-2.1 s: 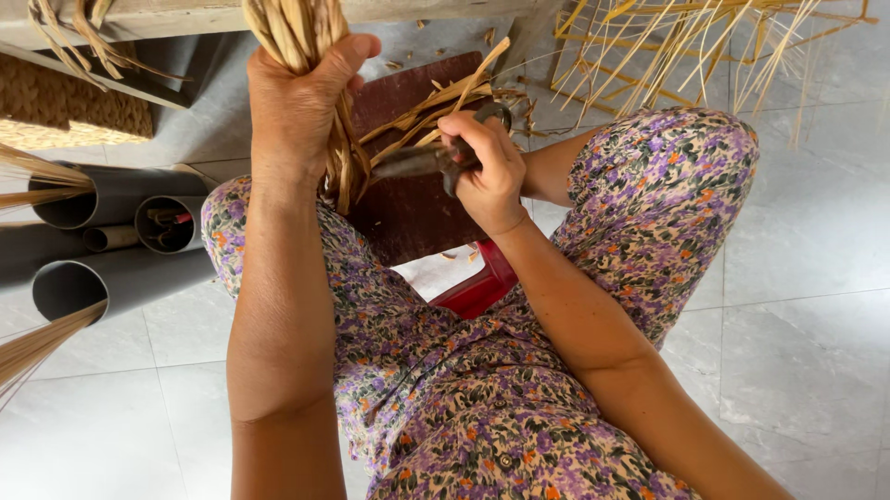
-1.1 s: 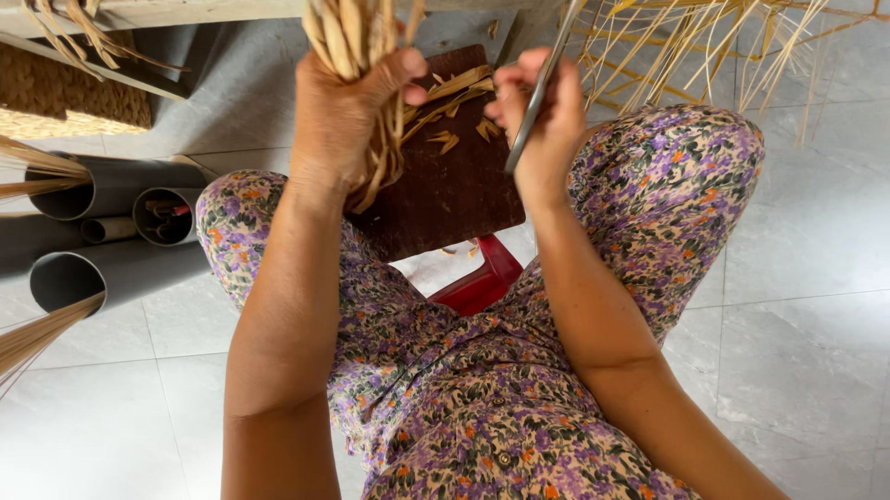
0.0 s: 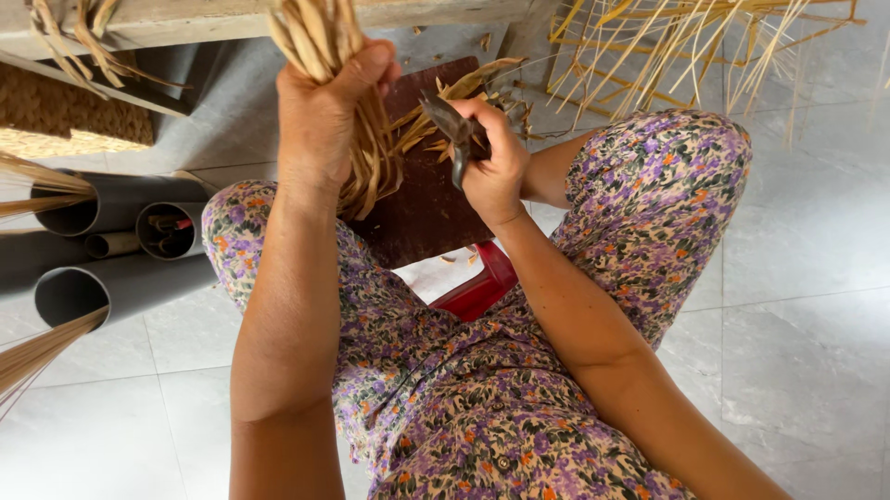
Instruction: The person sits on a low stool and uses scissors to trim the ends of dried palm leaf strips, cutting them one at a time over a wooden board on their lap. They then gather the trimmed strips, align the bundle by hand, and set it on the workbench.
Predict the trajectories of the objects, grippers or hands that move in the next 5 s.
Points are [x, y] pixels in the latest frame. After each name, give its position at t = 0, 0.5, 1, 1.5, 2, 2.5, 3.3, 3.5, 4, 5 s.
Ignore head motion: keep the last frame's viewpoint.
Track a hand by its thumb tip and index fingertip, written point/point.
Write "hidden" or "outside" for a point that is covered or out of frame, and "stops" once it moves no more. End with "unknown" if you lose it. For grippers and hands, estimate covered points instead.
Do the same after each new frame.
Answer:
dark metal scissors: [456, 132] [502, 139] [488, 152] [514, 138] [474, 106] [439, 105] [470, 145] [487, 132] [490, 137] [543, 108]
bundle of pointed dried leaf strips: [350, 97] [368, 109] [369, 109] [398, 124] [345, 94] [305, 82] [379, 116] [376, 107] [379, 91] [418, 131]
left hand: [383, 51]/[380, 47] [409, 73]/[404, 56] [411, 76]/[407, 42] [446, 110]/[448, 89] [393, 64]/[387, 56] [345, 38]/[337, 37] [429, 98]/[434, 77] [418, 83]/[423, 64] [422, 82]/[410, 62] [469, 124]/[469, 93]
right hand: [452, 132]/[462, 104] [456, 161]/[488, 121] [461, 174]/[465, 149] [483, 158]/[486, 140] [460, 122]/[470, 85] [437, 116]/[443, 82] [431, 153]/[443, 115] [436, 148]/[456, 105] [452, 179]/[468, 107] [481, 127]/[518, 85]

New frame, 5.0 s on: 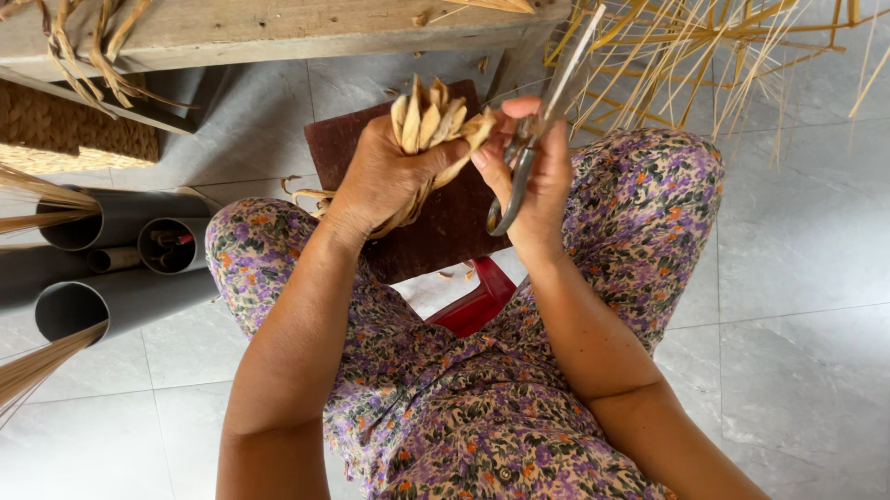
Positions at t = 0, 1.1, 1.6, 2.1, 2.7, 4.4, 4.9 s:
dark metal scissors: [531, 136] [472, 159] [478, 159] [483, 163] [434, 176] [430, 175] [426, 179]
left hand: [462, 149]/[462, 121] [440, 124]/[439, 101] [456, 126]/[454, 104] [458, 143]/[461, 123] unknown
right hand: [474, 153]/[508, 115] [428, 196]/[463, 126] [447, 181]/[455, 146] [460, 172]/[458, 152] [443, 198]/[448, 163] [416, 220]/[430, 187] [416, 232]/[427, 192]

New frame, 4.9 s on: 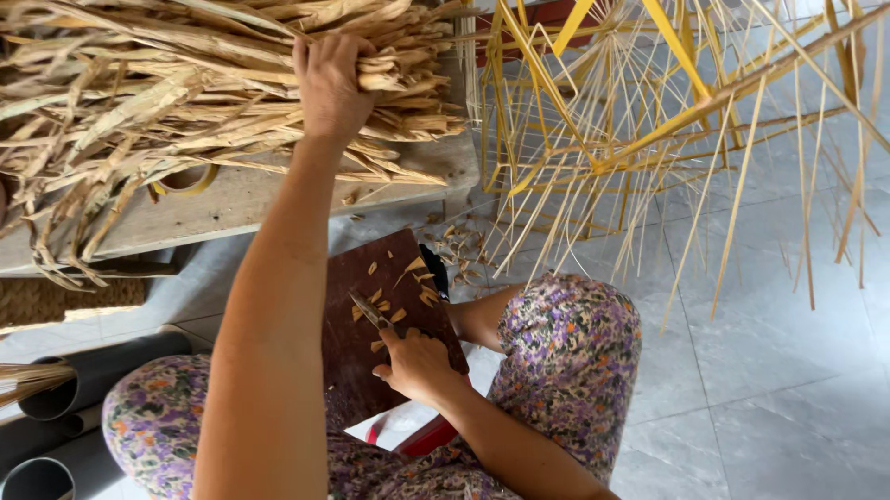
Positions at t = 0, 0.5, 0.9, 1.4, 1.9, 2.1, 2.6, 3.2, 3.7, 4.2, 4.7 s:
dark metal scissors: [381, 324] [381, 322] hidden hidden hidden hidden [391, 361] [391, 361] [391, 361] [398, 352] [374, 372]
bundle of dried leaf strips: [285, 62] [309, 202] [329, 322] [311, 319] [284, 294] [277, 290] [251, 341] [351, 317] [333, 339] [345, 329] [288, 298]
right hand: [376, 372]/[387, 329] [384, 347]/[395, 310] [427, 278]/[388, 282] [368, 353]/[361, 321] [350, 315]/[345, 302] [348, 316]/[345, 300] [429, 307]/[426, 290] [483, 277]/[473, 268] [450, 323]/[447, 303] [410, 368]/[408, 337] [406, 376]/[398, 351]

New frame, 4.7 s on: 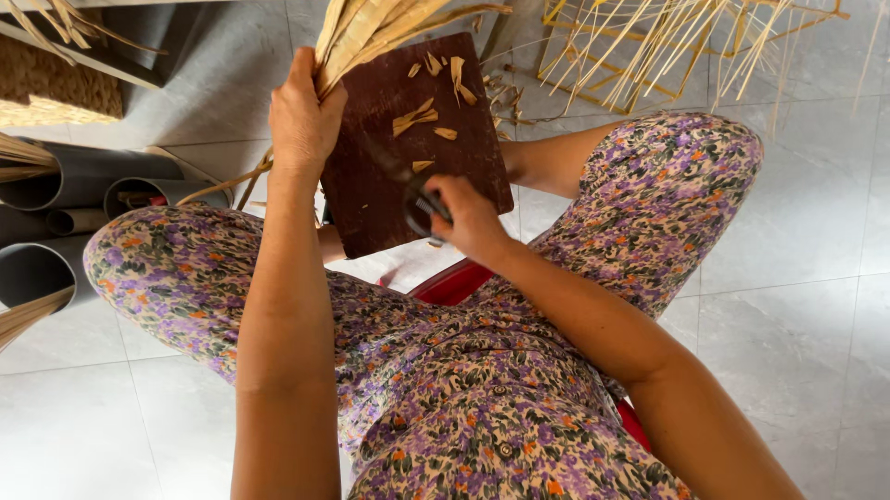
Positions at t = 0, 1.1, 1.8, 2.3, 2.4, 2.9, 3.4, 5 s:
dark metal scissors: [414, 192] [537, 164] [512, 159] [569, 141] [627, 134] outside outside outside
bundle of dried leaf strips: [327, 76] [375, 108] [368, 135] [380, 137] stops
left hand: [335, 84]/[318, 70] [375, 109]/[372, 95] [400, 168]/[400, 86] [380, 144]/[388, 88] [363, 144]/[368, 89] [412, 153]/[424, 95] [433, 122]/[439, 66] outside
right hand: [436, 214]/[434, 183] [536, 189]/[541, 172] [500, 179]/[515, 151] [553, 157]/[569, 130] [593, 156]/[614, 130] [781, 18]/outside [815, 22]/outside outside

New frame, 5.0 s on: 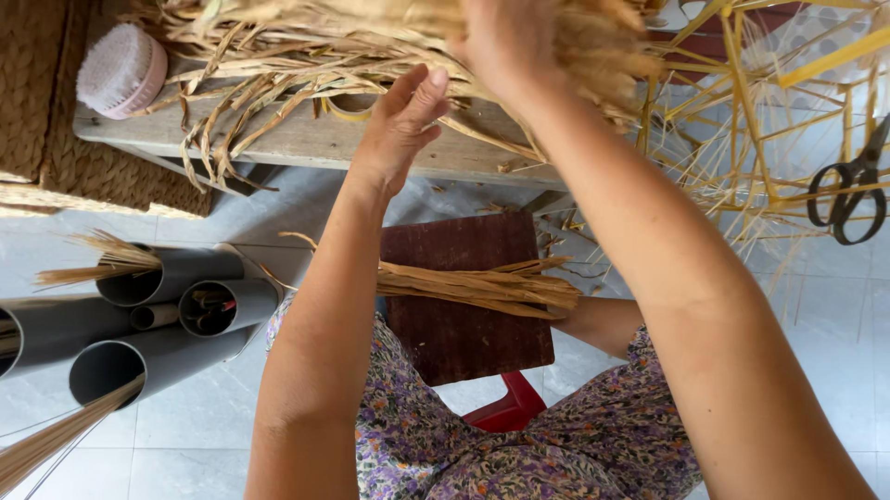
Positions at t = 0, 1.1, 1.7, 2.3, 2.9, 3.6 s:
bundle of dried leaf strips: [452, 21] [436, 134] [508, 171] [408, 202] [421, 280] [422, 294]
left hand: [435, 81]/[426, 75] [489, 146]/[474, 121] [557, 202]/[546, 179] [349, 184]/[362, 182] [447, 332]/[443, 306] [446, 324]/[464, 268]
right hand: [449, 40]/[467, 6] [435, 201]/[444, 151] [449, 219]/[459, 187] [512, 237]/[517, 220] [497, 272]/[488, 254] [493, 323]/[486, 275]

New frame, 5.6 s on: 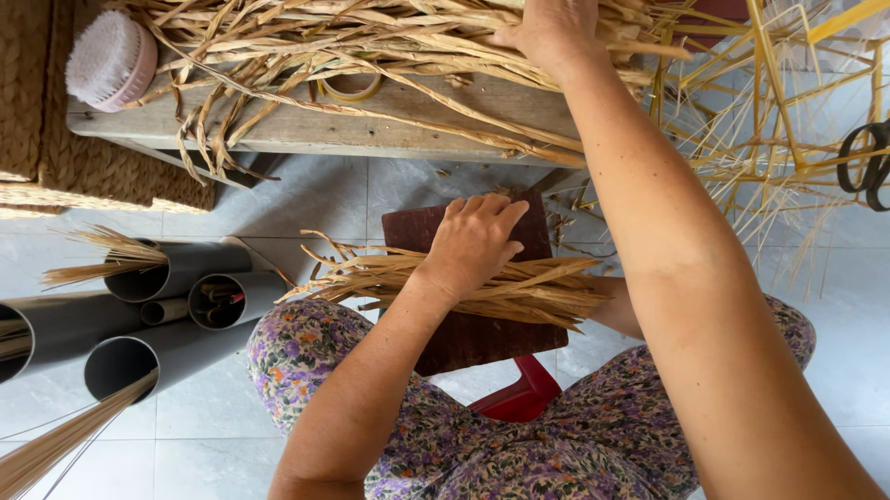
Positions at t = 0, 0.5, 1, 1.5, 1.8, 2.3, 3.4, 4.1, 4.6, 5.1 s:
bundle of dried leaf strips: [445, 17] [454, 19] [465, 21] [361, 93] [371, 88] [469, 141] [370, 180] [434, 273] [432, 271] [430, 264]
left hand: [516, 249]/[520, 204] [500, 201]/[499, 163] [464, 115]/[460, 94] [406, 86]/[404, 66] [452, 112]/[425, 50] [533, 183]/[507, 112] unknown

